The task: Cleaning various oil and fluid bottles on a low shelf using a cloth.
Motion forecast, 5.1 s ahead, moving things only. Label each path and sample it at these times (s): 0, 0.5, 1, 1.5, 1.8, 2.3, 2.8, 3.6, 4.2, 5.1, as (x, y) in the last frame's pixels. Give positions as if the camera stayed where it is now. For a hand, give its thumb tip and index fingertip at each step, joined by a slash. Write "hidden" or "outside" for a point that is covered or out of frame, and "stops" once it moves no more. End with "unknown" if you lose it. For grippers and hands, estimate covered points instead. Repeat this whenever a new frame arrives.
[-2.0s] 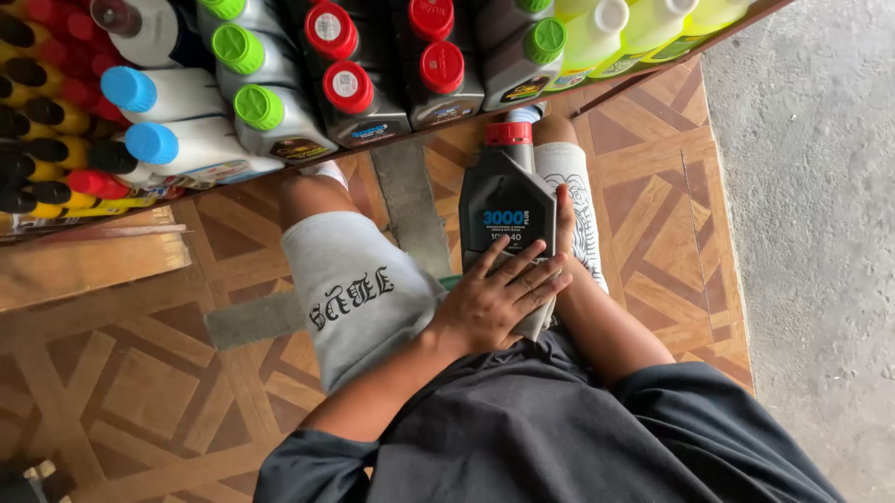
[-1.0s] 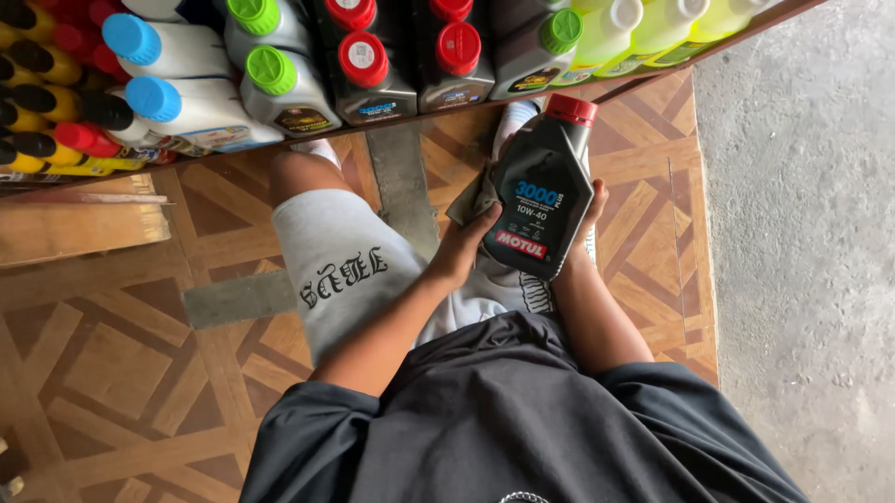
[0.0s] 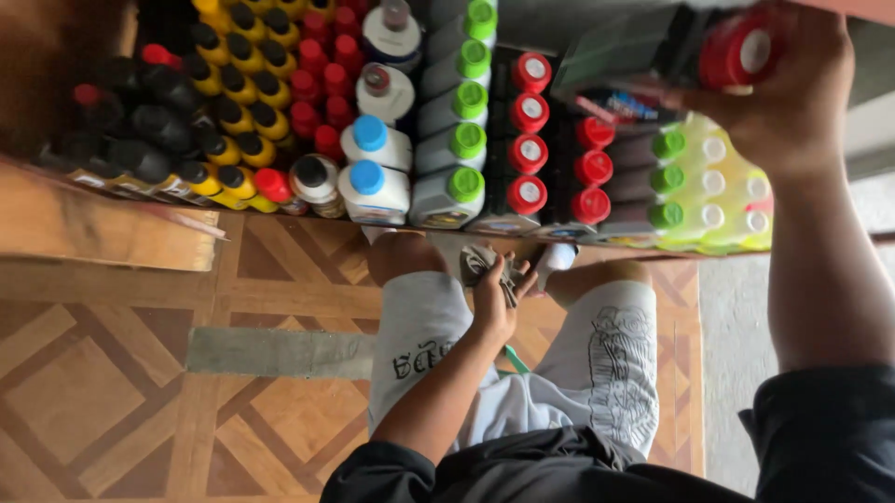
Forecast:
black Motul oil bottle with red cap: (657, 64) (553, 11) (538, 28) (530, 40) (545, 30) stops
gray-brown cleaning cloth: (485, 270) (487, 247) (480, 241) (479, 240) (468, 239) (450, 240) (441, 259) (462, 285) (544, 326) (535, 378)
gray Havoline oil bottle with green cap: (447, 197) (447, 197) (447, 197) (447, 197) (447, 197) (454, 194) (498, 268) (505, 282) (562, 330) (541, 326)
left hand: (501, 257)/(507, 250) (503, 240)/(511, 225) (496, 239)/(501, 222) (497, 237)/(500, 219) (495, 233)/(495, 226) (459, 242)/(448, 229) (441, 247)/(464, 243) (484, 315)/(490, 265) (595, 348)/(579, 323) (553, 345)/(555, 332)
right hand: (681, 104)/(761, 34) (562, 29)/outside (538, 49)/(540, 3) (527, 38)/(536, 11) (520, 20)/(516, 4) (451, 217)/(469, 160) (502, 279)/(542, 218) (553, 334)/(538, 288) (587, 300)/(534, 310) (563, 304)/(520, 286)

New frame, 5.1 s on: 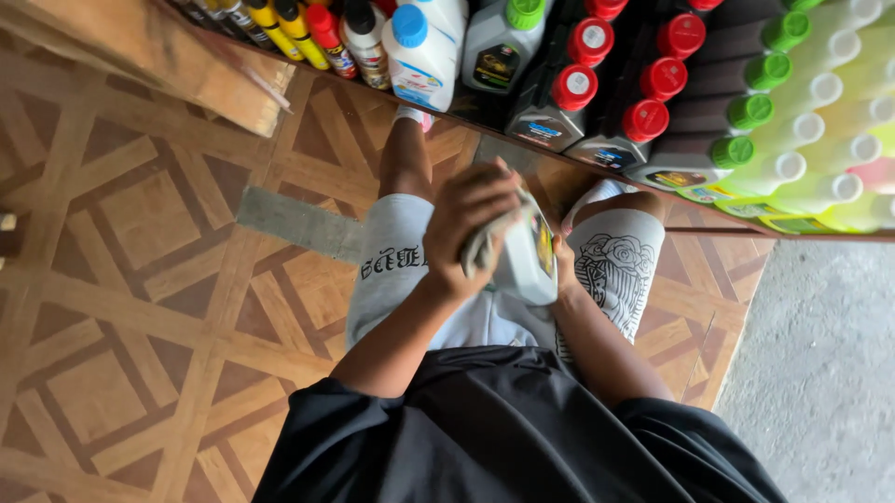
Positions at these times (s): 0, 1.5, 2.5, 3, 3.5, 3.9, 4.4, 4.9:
gray-brown cleaning cloth: (484, 245) (415, 116) (433, 135) (441, 143) (428, 127) (449, 123) (409, 157) (519, 238)
gray Havoline oil bottle with green cap: (526, 245) (530, 211) (497, 266) (485, 292) (478, 263) (478, 294) (474, 284) (579, 226)
left hand: (512, 217)/(515, 200) (434, 132)/(442, 108) (464, 168)/(463, 160) (478, 185)/(487, 148) (466, 141)/(460, 133) (464, 177)/(478, 151) (441, 148)/(449, 129) (516, 296)/(555, 258)
right hand: (558, 237)/(522, 215) (460, 122)/(431, 139) (540, 235)/(442, 251) (506, 275)/(475, 261) (470, 265)/(492, 202) (507, 271)/(472, 241) (500, 272)/(466, 227) (575, 206)/(532, 192)

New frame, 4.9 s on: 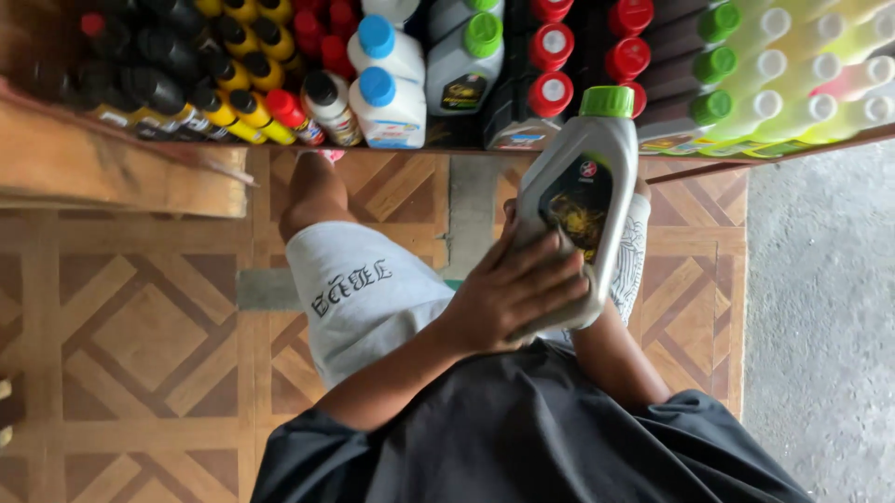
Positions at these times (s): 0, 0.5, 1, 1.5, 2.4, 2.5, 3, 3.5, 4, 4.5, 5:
gray-brown cleaning cloth: (538, 265) (513, 192) (546, 264) (534, 247) (408, 219) (425, 218) (487, 220) (504, 278) (494, 198) (517, 289) (457, 216)
gray Havoline oil bottle with green cap: (576, 210) (519, 219) (534, 200) (527, 200) (448, 214) (455, 209) (485, 210) (513, 197) (495, 225) (530, 211) (495, 192)
left hand: (553, 319)/(581, 278) (555, 241)/(523, 158) (566, 306)/(575, 254) (558, 282)/(557, 227) (445, 227)/(405, 185) (458, 229)/(410, 188) (498, 251)/(503, 201) (510, 312)/(529, 266) (501, 225)/(510, 173) (517, 332)/(545, 281) (489, 238)/(450, 185)
right hand: (570, 198)/(526, 198) (546, 208)/(502, 202) (563, 243)/(543, 202) (535, 191)/(495, 175) (477, 210)/(458, 190) (472, 217)/(462, 190) (509, 220)/(481, 204) (539, 210)/(495, 205) (503, 227)/(487, 207) (542, 211)/(500, 197) (527, 207)/(501, 192)

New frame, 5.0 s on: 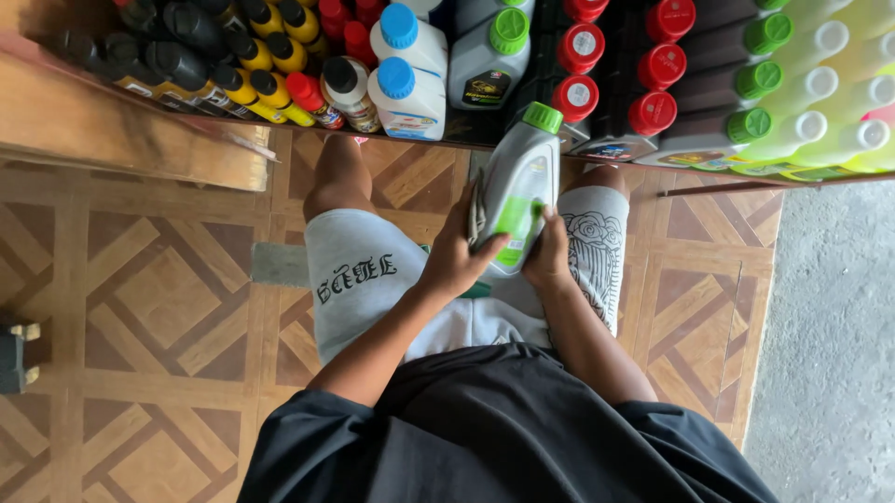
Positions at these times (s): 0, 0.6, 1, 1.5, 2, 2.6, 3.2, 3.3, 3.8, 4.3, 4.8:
gray-brown cleaning cloth: (475, 212) (491, 250) (503, 220) (515, 237) (541, 220) (546, 256) (527, 205) (557, 226) (514, 258) (538, 258) (453, 245)
gray Havoline oil bottle with green cap: (517, 193) (506, 205) (522, 205) (534, 207) (515, 217) (528, 204) (548, 228) (551, 218) (541, 209) (546, 196) (492, 218)
left hand: (506, 238)/(472, 180) (506, 279)/(518, 236) (538, 278)/(536, 209) (548, 289)/(547, 225) (558, 265)/(574, 216) (560, 304)/(566, 247) (581, 254)/(553, 182) (580, 276)/(573, 207) (543, 311)/(552, 260) (554, 303)/(569, 244) (476, 281)/(473, 215)
right hand: (548, 211)/(523, 194) (557, 199)/(504, 191) (573, 209)/(518, 189) (587, 210)/(526, 189) (568, 227)/(552, 197) (577, 216)/(534, 183) (581, 216)/(532, 182) (587, 215)/(534, 182) (595, 214)/(530, 182) (582, 203)/(537, 178) (528, 231)/(499, 188)

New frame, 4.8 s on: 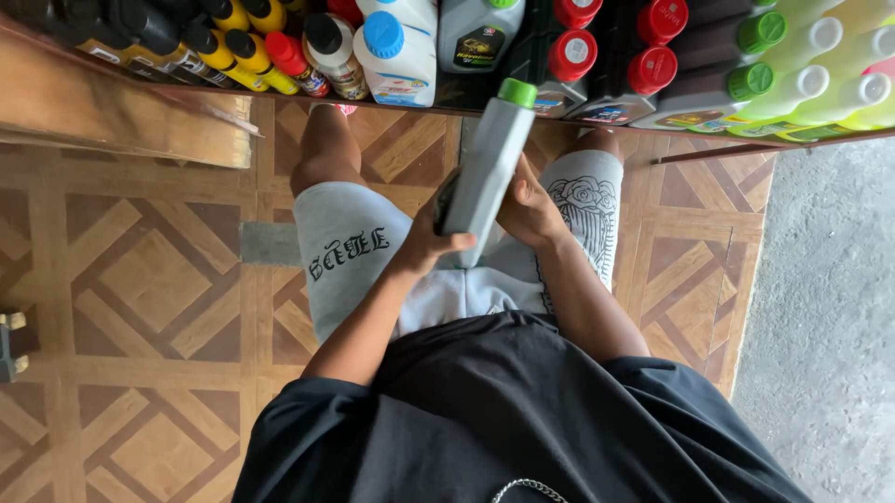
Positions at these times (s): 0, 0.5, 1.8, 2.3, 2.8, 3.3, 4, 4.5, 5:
gray-brown cleaning cloth: (445, 203) (463, 202) (436, 220) (436, 198) (448, 122) (446, 127) (471, 129) (476, 141) (447, 139)
gray Havoline oil bottle with green cap: (487, 173) (498, 153) (485, 153) (469, 182) (476, 117) (477, 98) (470, 62) (488, 44) (488, 44)
gray Havoline oil bottle with green cap: (480, 34) (480, 34) (480, 34) (480, 34) (480, 34) (480, 34) (480, 34) (480, 34) outside
left hand: (470, 240)/(466, 170) (477, 224)/(458, 177) (475, 235)/(456, 184) (464, 225)/(445, 177) (454, 143)/(456, 109) (455, 139)/(444, 95) (468, 146)/(461, 94) (461, 167)/(467, 104) (442, 133)/(445, 141)
right hand: (525, 186)/(494, 140) (518, 168)/(507, 130) (493, 190)/(505, 127) (480, 207)/(493, 152) (489, 162)/(514, 102) (483, 148)/(524, 105) (479, 164)/(490, 106) (507, 150)/(509, 107) outside

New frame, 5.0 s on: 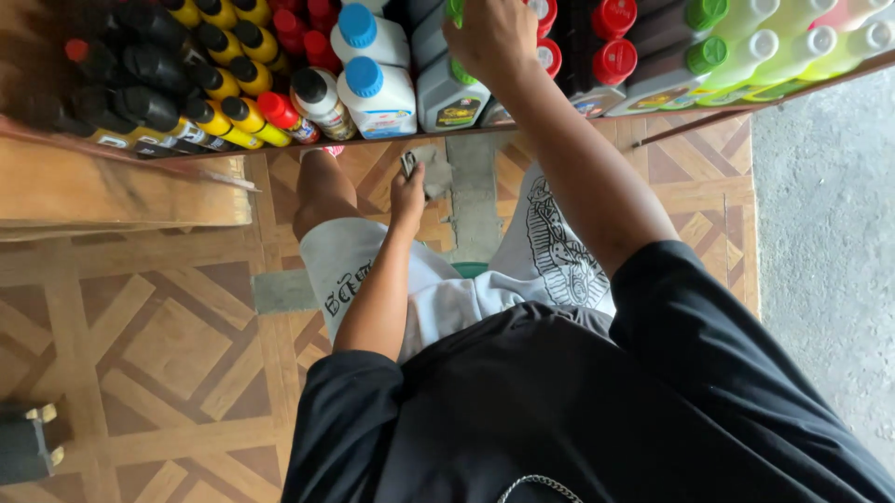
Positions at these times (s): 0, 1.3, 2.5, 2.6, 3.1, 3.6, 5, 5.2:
gray-brown cleaning cloth: (428, 168) (439, 199) (533, 189) (522, 168) (440, 185) (553, 158) (369, 170) (411, 180)
gray Havoline oil bottle with green cap: (439, 31) (522, 225) (504, 191) (490, 178) (524, 213) (549, 272) (556, 290) (580, 292)
left hand: (422, 164)/(426, 170) (427, 173)/(465, 170) (449, 170)/(492, 158) (454, 175)/(498, 158) (475, 236)/(470, 140) (555, 253)/(554, 175) (366, 190)/(388, 140) (428, 213)/(411, 157)
right hand: (447, 25)/(463, 4) (496, 144)/(541, 122) (753, 442)/outside (659, 372)/(775, 240) (565, 268)/(538, 226) (580, 249)/(508, 259) (534, 344)/(642, 303) (577, 323)/(621, 255)

